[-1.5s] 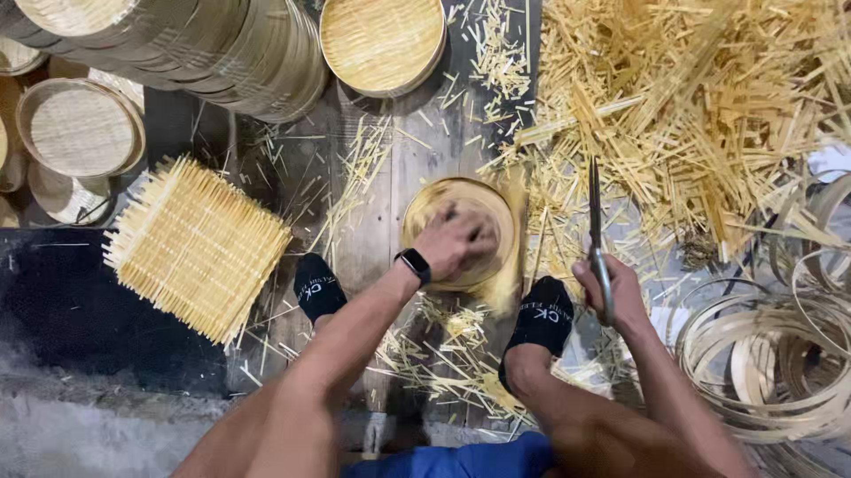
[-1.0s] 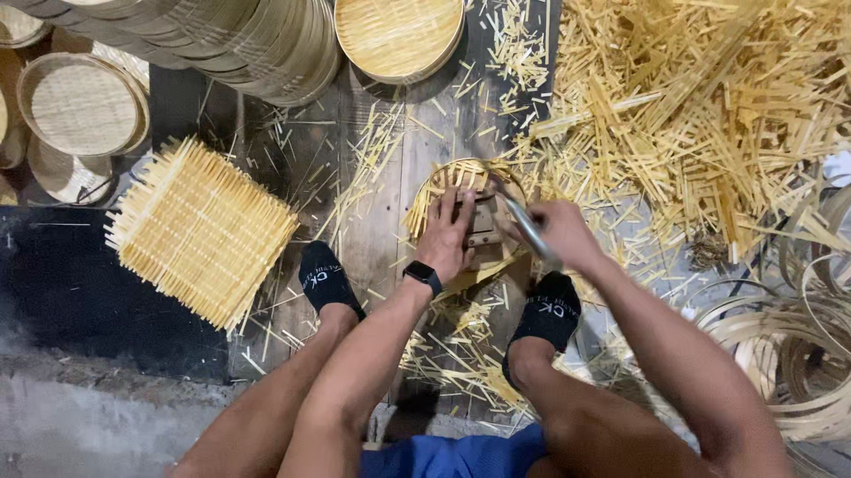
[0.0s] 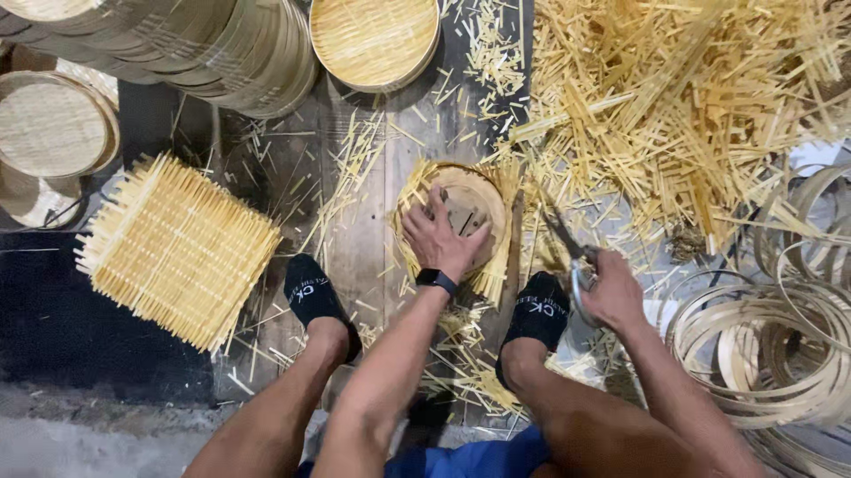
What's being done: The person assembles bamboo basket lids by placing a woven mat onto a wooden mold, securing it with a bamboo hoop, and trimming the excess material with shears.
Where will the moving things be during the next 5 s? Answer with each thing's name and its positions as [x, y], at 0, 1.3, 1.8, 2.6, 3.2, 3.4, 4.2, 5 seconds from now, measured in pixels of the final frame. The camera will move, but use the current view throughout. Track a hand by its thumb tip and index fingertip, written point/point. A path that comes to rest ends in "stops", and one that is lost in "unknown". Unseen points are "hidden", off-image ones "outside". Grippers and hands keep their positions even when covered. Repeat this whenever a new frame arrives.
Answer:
large metal shears: [572, 247] [538, 210] [529, 202] [536, 207] [538, 204] [544, 210] stops
round wooden mold: [459, 220] [474, 229] [479, 229] [474, 233] [460, 235] stops
left hand: [486, 226]/[434, 183] [479, 255]/[468, 182] [496, 250]/[457, 192] [481, 272]/[473, 199] [459, 278]/[481, 218] [493, 251]/[436, 200] [477, 277]/[466, 199] [484, 258]/[475, 207]
right hand: [566, 267]/[590, 249] [553, 229]/[577, 210] [538, 221]/[564, 202] [543, 224]/[573, 210] [555, 218]/[572, 203] [553, 227]/[576, 209] [557, 222]/[578, 209] [555, 225]/[576, 219]

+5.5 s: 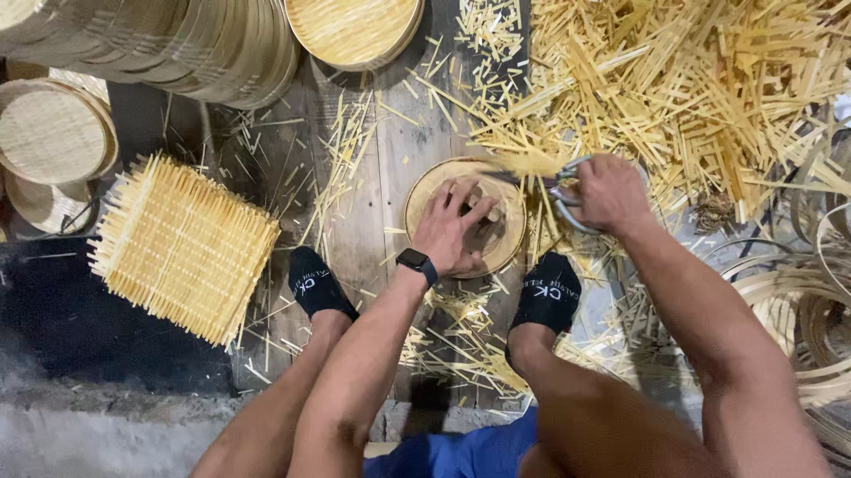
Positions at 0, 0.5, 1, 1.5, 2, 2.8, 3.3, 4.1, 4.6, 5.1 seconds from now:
large metal shears: [548, 181] [578, 162] [578, 179] [639, 164] stops
round wooden mold: [465, 218] [465, 225] [469, 232] [475, 244] [474, 247] [470, 215] [465, 211] [563, 240] [565, 243] [584, 247]
round woven bamboo lid: [465, 218] [466, 224] [471, 231] [480, 241] [479, 243] [474, 218] [463, 209] [443, 214] [440, 181] outside
left hand: [475, 255]/[495, 198] [454, 267]/[495, 220] [474, 262]/[500, 244] [473, 180]/[454, 176] [471, 177]/[464, 176] [422, 241]/[428, 240] [435, 252]/[432, 252] [383, 183]/[389, 186] [478, 244]/[477, 219] [362, 75]/[371, 46]
right hand: [557, 192]/[585, 174] [590, 185]/[619, 194] [586, 193]/[603, 189] [534, 225]/[539, 217] [527, 222]/[533, 224] [528, 233]/[524, 239] [515, 242]/[522, 251] [602, 252]/[568, 218] [594, 260]/[579, 229] [617, 265]/[606, 239]

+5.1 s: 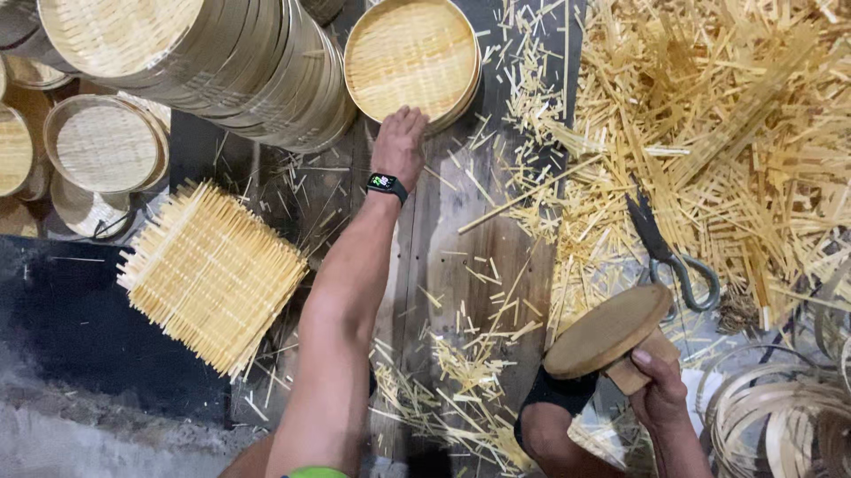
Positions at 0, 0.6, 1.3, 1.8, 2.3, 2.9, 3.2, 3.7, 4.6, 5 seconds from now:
round wooden mold: [609, 332] [554, 311] [498, 268] [494, 265] hidden hidden hidden hidden hidden hidden
round woven bamboo lid: [411, 60] [420, 86] stops
square woven bamboo mat: [215, 278] [215, 278] [218, 264] [182, 288] [491, 286] [487, 275] [498, 266] [501, 282] [501, 292] [501, 292]
thin bamboo hoop: hidden hidden hidden hidden hidden hidden hidden outside outside [527, 397]
left hand: [413, 139]/[425, 115] [476, 236]/[464, 225] [285, 296]/[245, 262] [231, 265]/[228, 274] [504, 378]/[504, 354] [443, 292]/[427, 246] [488, 346]/[511, 297] [489, 358]/[506, 302] [519, 332]/[524, 401] [454, 297]/[510, 321]
right hand: [641, 356]/[630, 326] [599, 328]/[571, 303] [544, 300]/[531, 296] [574, 299]/[568, 290] [545, 297]/[548, 287] [546, 291]/[556, 287] [575, 290]/[591, 283] outside [517, 446]/[514, 441] [582, 343]/[605, 296]

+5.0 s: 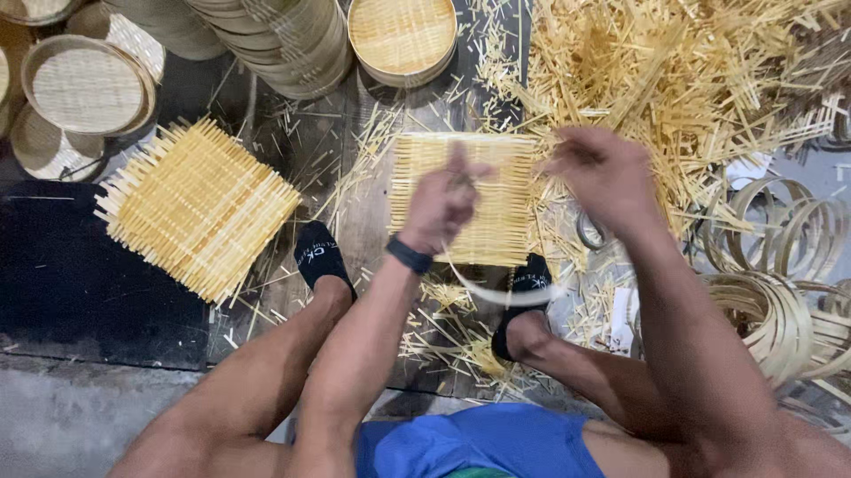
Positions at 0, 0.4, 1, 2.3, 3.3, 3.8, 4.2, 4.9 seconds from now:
thin bamboo hoop: [503, 232] [489, 215] [482, 200] [457, 203] [458, 212] [463, 205] [462, 203] [454, 206]
left hand: [450, 148]/[488, 176] [435, 151]/[438, 176] [405, 159]/[416, 179] [404, 197]/[400, 194] [458, 162]/[455, 147] [457, 153]/[458, 154] [460, 148]/[448, 163] [455, 152]/[441, 166]
right hand: [546, 163]/[558, 136] [570, 163]/[561, 194] [568, 160]/[557, 190] [510, 202]/[514, 199] [436, 261]/[447, 219] [443, 244]/[440, 216] [478, 155]/[475, 161] [483, 148]/[480, 181]

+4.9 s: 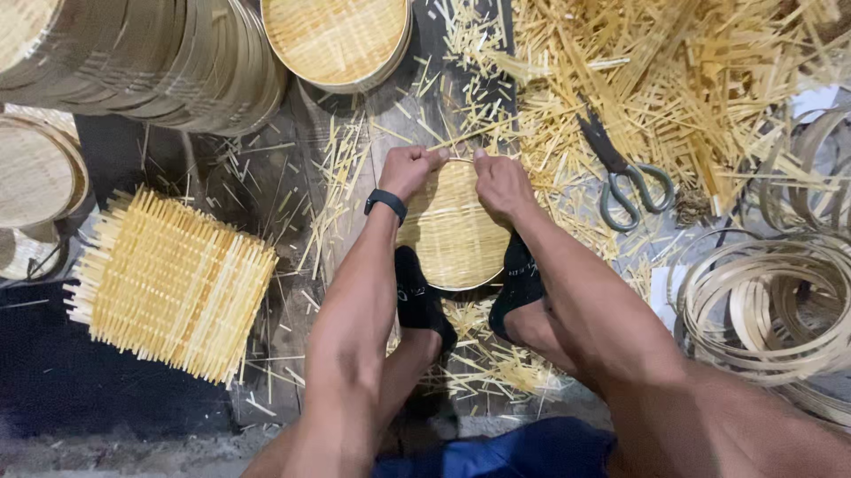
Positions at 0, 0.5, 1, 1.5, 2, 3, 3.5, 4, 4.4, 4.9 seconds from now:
large metal shears: [617, 166] [617, 166] [617, 166] [617, 166] [620, 161] [540, 245] [557, 231] [548, 209] [550, 198] [546, 195]
round wooden mold: hidden hidden hidden hidden [473, 230] [461, 216] [460, 225] [468, 223] [468, 228] [474, 232]
square woven bamboo mat: [455, 226] [451, 231] [459, 225] [426, 228] [471, 232] [456, 217] [458, 225] [466, 224] [466, 229] [473, 231]
thin bamboo hoop: [455, 224] [451, 231] [458, 224] [426, 226] [473, 233] [457, 215] [459, 224] [467, 223] [468, 228] [474, 232]
left hand: [445, 152]/[431, 172] [434, 156]/[425, 162] [389, 200]/[389, 204] [418, 194]/[394, 167] [477, 281]/[488, 271] [483, 229]/[451, 175] [489, 243]/[467, 183] [483, 245]/[464, 187] [487, 251]/[483, 196] [495, 243]/[469, 185]
right hand: [479, 147]/[482, 185] [475, 145]/[475, 171] [388, 185]/[420, 181] [567, 157]/[585, 128] [606, 211]/[638, 189] [531, 245]/[537, 244] [559, 246]/[575, 220] [563, 225]/[575, 214] [560, 210]/[577, 197] [556, 219]/[583, 199]

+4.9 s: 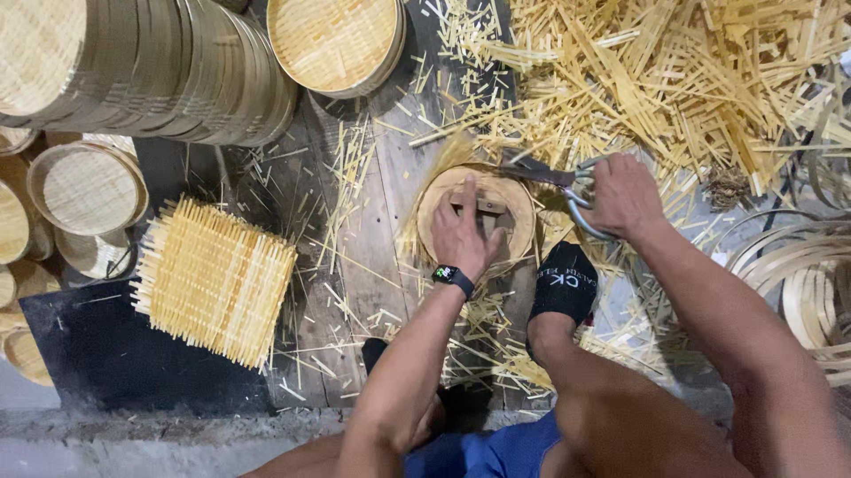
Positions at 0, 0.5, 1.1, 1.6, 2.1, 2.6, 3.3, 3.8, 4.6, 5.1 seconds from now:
large metal shears: [565, 179] [551, 188] [543, 179] [552, 176] [540, 178] [542, 179] [543, 179] [547, 184] [552, 177] [586, 157]
left hand: [500, 230]/[463, 173] [512, 203]/[439, 190] [503, 219]/[454, 178] [494, 249]/[486, 187] [491, 264]/[507, 214] [499, 231]/[454, 179] [492, 252]/[492, 194] [493, 224]/[446, 186] [489, 256]/[490, 197] [484, 258]/[504, 218]
right hand: [573, 202]/[605, 180] [558, 214]/[600, 182] [563, 185]/[584, 173] [574, 192]/[587, 174] [556, 193]/[579, 168] [543, 199]/[573, 172] [576, 192]/[583, 177] [568, 195]/[581, 178] [562, 192]/[593, 193] [584, 184]/[605, 180]

